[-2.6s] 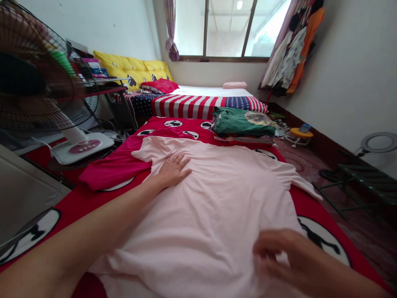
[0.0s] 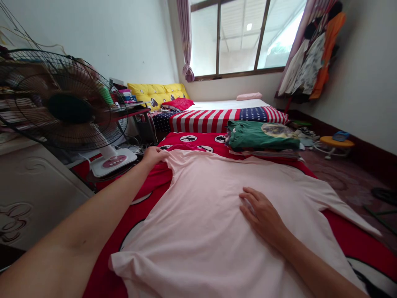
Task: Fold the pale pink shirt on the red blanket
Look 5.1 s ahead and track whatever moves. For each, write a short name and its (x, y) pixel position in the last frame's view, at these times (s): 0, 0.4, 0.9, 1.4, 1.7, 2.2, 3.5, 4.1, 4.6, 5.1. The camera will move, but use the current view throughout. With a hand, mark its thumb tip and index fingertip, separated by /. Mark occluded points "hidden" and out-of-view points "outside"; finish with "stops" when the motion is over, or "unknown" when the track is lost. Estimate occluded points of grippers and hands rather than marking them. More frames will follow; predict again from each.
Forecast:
pale pink T-shirt: (230, 207) (236, 213) (239, 216) (243, 221) (249, 221) (243, 214) (240, 201) (241, 211) (251, 216) (253, 217)
left hand: (175, 151)/(170, 151) (203, 191)/(206, 177) (157, 232)/(147, 226) (191, 249)/(186, 248) (228, 272)/(229, 275) (205, 171)/(208, 160) (201, 169)/(202, 169) (226, 181)/(227, 172) unknown
right hand: (242, 205)/(239, 196) (244, 205)/(241, 197) (230, 181)/(234, 171) (236, 162)/(232, 156) (241, 178)/(239, 173) (247, 174)/(244, 172) (218, 159)/(219, 154) (231, 191)/(228, 178) (344, 203)/(335, 196) (351, 213)/(353, 216)

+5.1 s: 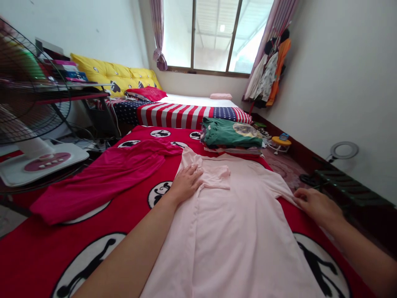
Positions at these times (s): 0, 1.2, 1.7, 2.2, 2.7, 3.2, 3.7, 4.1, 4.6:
pale pink T-shirt: (226, 211) (224, 219) (220, 221) (211, 211) (211, 206) (212, 204) (213, 204) (214, 205) (212, 208)
left hand: (202, 181)/(204, 172) (210, 180)/(206, 178) (219, 162)/(214, 167) (202, 167)/(197, 159) (200, 168)/(205, 160) (195, 171)/(200, 160) (208, 173)/(210, 167) (212, 179)/(205, 166) (212, 177)/(205, 166)

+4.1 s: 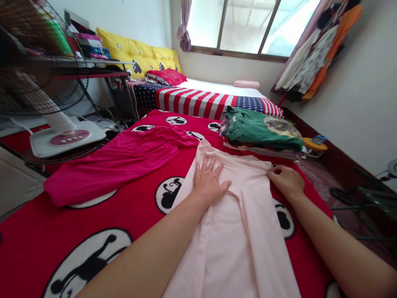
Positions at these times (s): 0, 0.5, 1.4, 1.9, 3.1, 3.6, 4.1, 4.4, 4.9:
pale pink T-shirt: (228, 211) (225, 215) (227, 269) (232, 273) outside (234, 207) (237, 243) (229, 232) (238, 231)
left hand: (231, 182)/(224, 165) (230, 179)/(223, 164) outside/(180, 290) outside outside (201, 191)/(193, 174) (182, 260)/(185, 210) (204, 187)/(194, 165) (203, 166)/(202, 164)
right hand: (270, 171)/(272, 172) (244, 194)/(245, 176) outside outside unknown

